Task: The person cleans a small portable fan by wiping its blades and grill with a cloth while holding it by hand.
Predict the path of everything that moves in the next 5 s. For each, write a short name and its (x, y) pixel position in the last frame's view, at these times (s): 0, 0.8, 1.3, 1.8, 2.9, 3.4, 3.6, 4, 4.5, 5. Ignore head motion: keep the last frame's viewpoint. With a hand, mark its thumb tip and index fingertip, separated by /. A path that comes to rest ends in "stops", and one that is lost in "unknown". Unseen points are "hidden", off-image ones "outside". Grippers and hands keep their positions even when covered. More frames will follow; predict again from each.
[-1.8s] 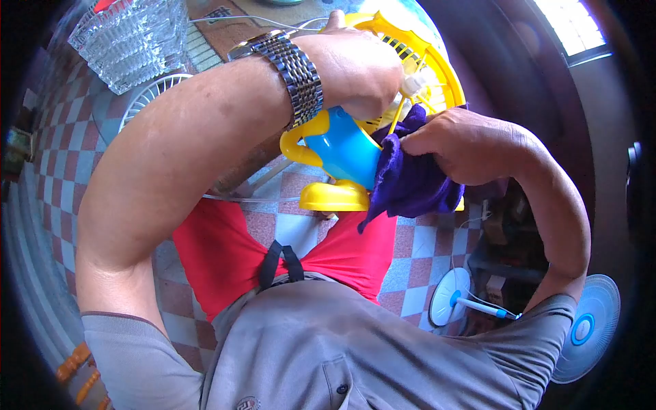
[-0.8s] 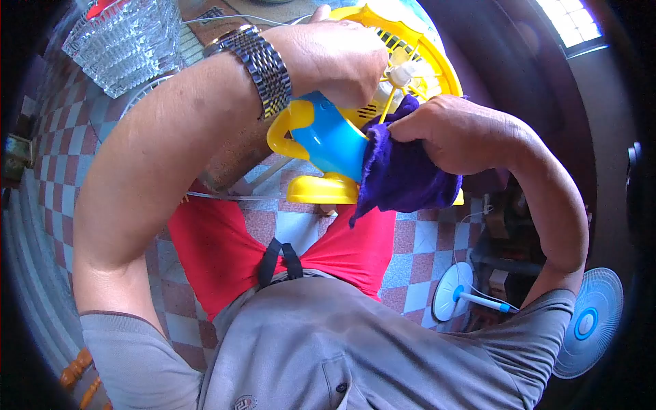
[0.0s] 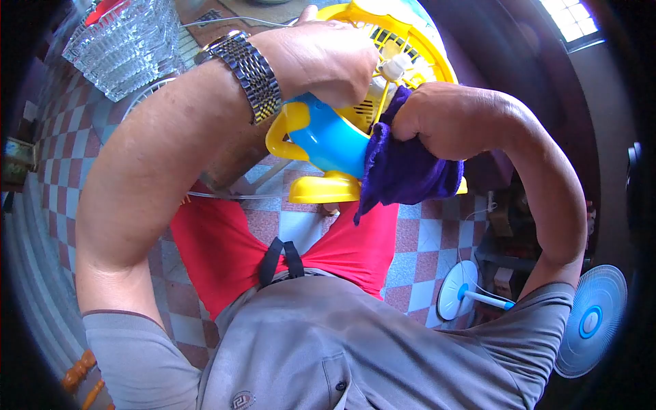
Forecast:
yellow and blue cartoon fan: (366, 107) (369, 106) (368, 106) (375, 100) (381, 101) stops
purple cloth: (407, 166) (401, 166) (409, 166) (491, 216) (362, 217) (371, 243) (371, 248) (365, 255) (358, 259) (354, 264)
left hand: (333, 83)/(350, 73) (349, 103)/(361, 70) (335, 81)/(350, 71) (327, 78)/(345, 69) (346, 85)/(354, 60) (342, 72)/(353, 53) (341, 69)/(344, 61) (347, 69)/(349, 63) (356, 72)/(352, 51) (354, 68)/(353, 46)
right hand: (433, 135)/(413, 141) (425, 137)/(396, 132) (426, 131)/(411, 134) (548, 204)/(537, 200) (366, 191)/(353, 184) (379, 223)/(361, 222) (384, 232)/(362, 229) (377, 246)/(354, 242) (368, 255)/(346, 249) (361, 262)/(340, 257)

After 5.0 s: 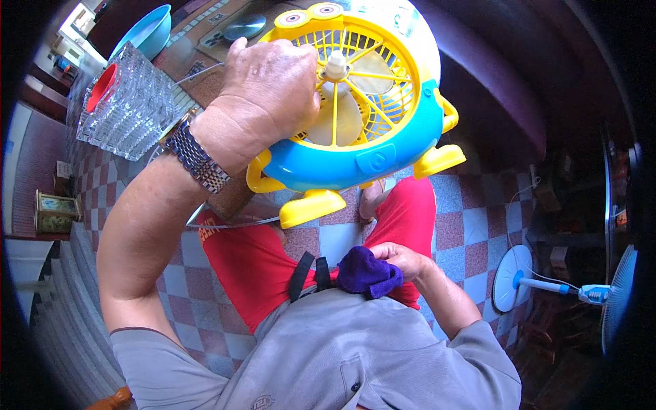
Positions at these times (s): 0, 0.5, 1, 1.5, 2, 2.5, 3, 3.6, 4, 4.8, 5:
yellow and blue cartoon fan: (343, 105) (344, 105) (340, 105) (341, 106) (341, 105) (338, 103) (329, 111) (330, 115) (319, 116) (323, 117) (331, 115)
purple cloth: (368, 273) (368, 272) (367, 273) (369, 271) (369, 272) (441, 238) (345, 104) (351, 100) (347, 109) (351, 124) (343, 118)
left hand: (305, 87)/(297, 67) (316, 102)/(299, 76) (313, 131)/(294, 79) (306, 129)/(295, 82) (290, 111)/(299, 78) (288, 106)/(296, 83) (295, 104)/(316, 88) (298, 101)/(307, 80) (295, 104)/(296, 95) (302, 105)/(301, 92) (305, 100)/(311, 86)
right hand: (374, 270)/(353, 267) (373, 267)/(356, 267) (374, 269)/(355, 267) (376, 267)/(356, 265) (376, 269)/(357, 266) (476, 244)/(450, 222) (386, 141)/(364, 121) (395, 174)/(362, 135) (382, 191)/(366, 147) (390, 192)/(382, 147) (387, 193)/(372, 146)

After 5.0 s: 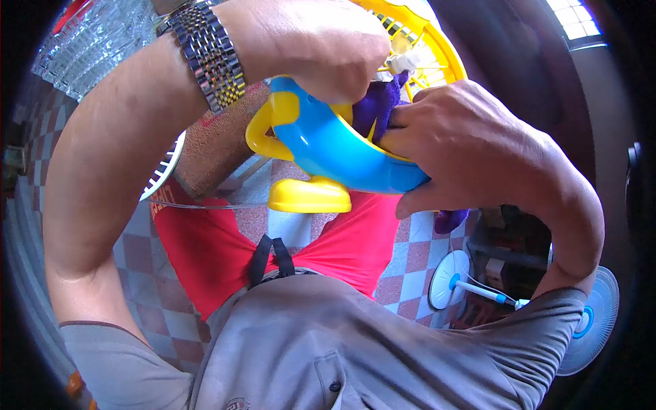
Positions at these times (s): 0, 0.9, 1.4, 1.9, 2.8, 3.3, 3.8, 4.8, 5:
purple cloth: (381, 111) (376, 104) (381, 113) (403, 141) (419, 163) (424, 171) (418, 161) stops
left hand: (345, 76)/(350, 62) (345, 86)/(330, 71) (357, 82)/(368, 61) (352, 86)/(344, 81) (350, 84)/(340, 85) (360, 86)/(363, 64) (351, 77)/(345, 77) (358, 83)/(352, 76) (355, 82)/(344, 78)
right hand: (412, 203)/(404, 150) (413, 198)/(412, 145) (399, 210)/(421, 155) (408, 205)/(411, 158) (419, 198)/(408, 159) (421, 195)/(413, 161) (417, 189)/(402, 151) (415, 204)/(394, 153) (411, 202)/(387, 147)

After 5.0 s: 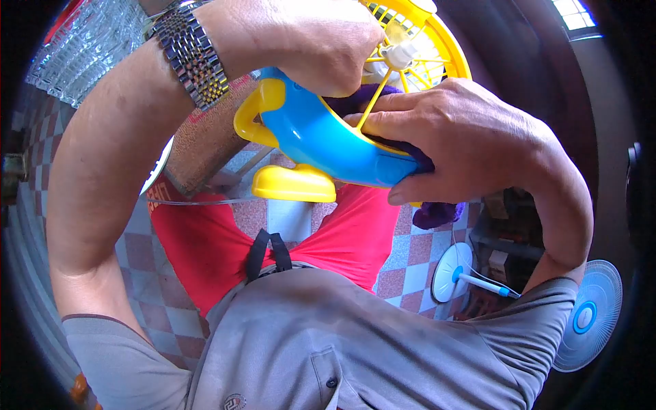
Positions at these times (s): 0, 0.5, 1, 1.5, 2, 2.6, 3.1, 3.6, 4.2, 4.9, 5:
yellow and blue cartoon fan: (364, 94) (364, 84) (372, 88) (380, 87) (469, 145) (506, 218) (476, 190) (415, 174) (369, 115) (356, 93) (354, 89)
purple cloth: (413, 152) (445, 127) (466, 211) (392, 261) (374, 281) (365, 289) (363, 290) (367, 288) (430, 221) (463, 168) (473, 171)
left hand: (336, 68)/(327, 66) (327, 54)/(347, 38) (335, 60)/(356, 35) (361, 63)/(368, 44) (420, 107)/(460, 76) (440, 247)/(486, 239) (412, 215)/(461, 199) (375, 149)/(401, 118) (342, 83)/(336, 50) (332, 62)/(328, 33) (333, 64)/(328, 36)
right hand: (402, 193)/(375, 135) (468, 168)/(453, 127) (464, 202)/(457, 199) (378, 242)/(376, 239) (361, 266)/(361, 267) (348, 272)/(351, 270) (347, 276)/(350, 275) (355, 272)/(355, 273) (435, 213)/(442, 216) (499, 164)/(493, 159) (512, 156)/(504, 151)

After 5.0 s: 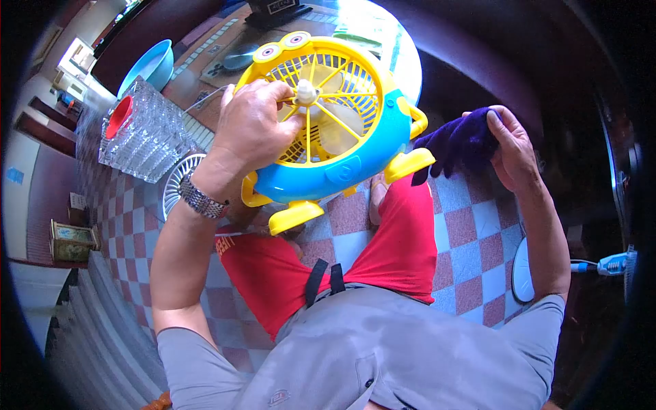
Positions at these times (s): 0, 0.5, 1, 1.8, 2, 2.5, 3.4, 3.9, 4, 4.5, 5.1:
yellow and blue cartoon fan: (320, 123) (319, 123) (314, 121) (315, 117) (317, 116) (324, 117) (308, 120) (305, 123) (304, 125) (298, 133) (307, 125)
purple cloth: (459, 143) (378, 77) (346, 105) (392, 91) (397, 96) (407, 96) (389, 91) (408, 40) (354, 89) (325, 120) (412, 30)
left hand: (297, 113)/(289, 97) (299, 118)/(294, 103) (290, 121)/(287, 103) (285, 103)/(279, 87) (297, 103)/(290, 84) (302, 125)/(299, 81) (277, 125)/(277, 95) (286, 119)/(278, 100) stops
right hand: (488, 111)/(480, 111) (373, 65)/(379, 45) (354, 111)/(352, 101) (394, 78)/(394, 66) (401, 87)/(399, 73) (411, 91)/(406, 81) (392, 89)/(386, 79) (411, 27)/(401, 3) (358, 74)/(339, 51) (319, 118)/(311, 84) (435, 14)/outside

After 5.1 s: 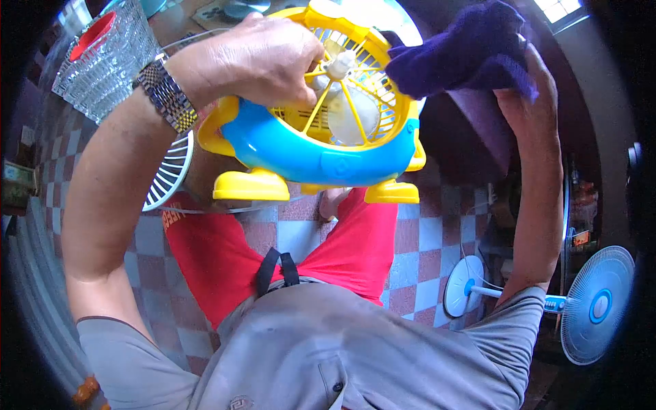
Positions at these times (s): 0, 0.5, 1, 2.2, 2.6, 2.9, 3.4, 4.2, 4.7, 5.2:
yellow and blue cartoon fan: (323, 105) (325, 100) (306, 107) (308, 112) (299, 110) (298, 115) (292, 122) (310, 126) (311, 117) (308, 122)
purple cloth: (466, 56) (456, 138) (336, 123) (347, 124) (345, 124) (344, 122) (348, 129) (345, 132) (331, 133) (343, 128)
left hand: (303, 90)/(298, 66) (306, 92)/(297, 69) (296, 96)/(298, 76) (288, 73)/(309, 55) (283, 81)/(288, 73) (294, 81)/(299, 81) (291, 82)/(296, 85) (310, 89)/(311, 81) (320, 73)/(314, 74) (315, 86)/(314, 82)
right hand: (498, 56)/(500, 41) (507, 90)/(483, 79) (361, 130)/(361, 123) (378, 134)/(369, 134) (368, 137)/(361, 133) (369, 134)/(361, 130) (379, 128)/(372, 131) (372, 125)/(350, 128) (354, 122)/(329, 125) (363, 122)/(330, 118)

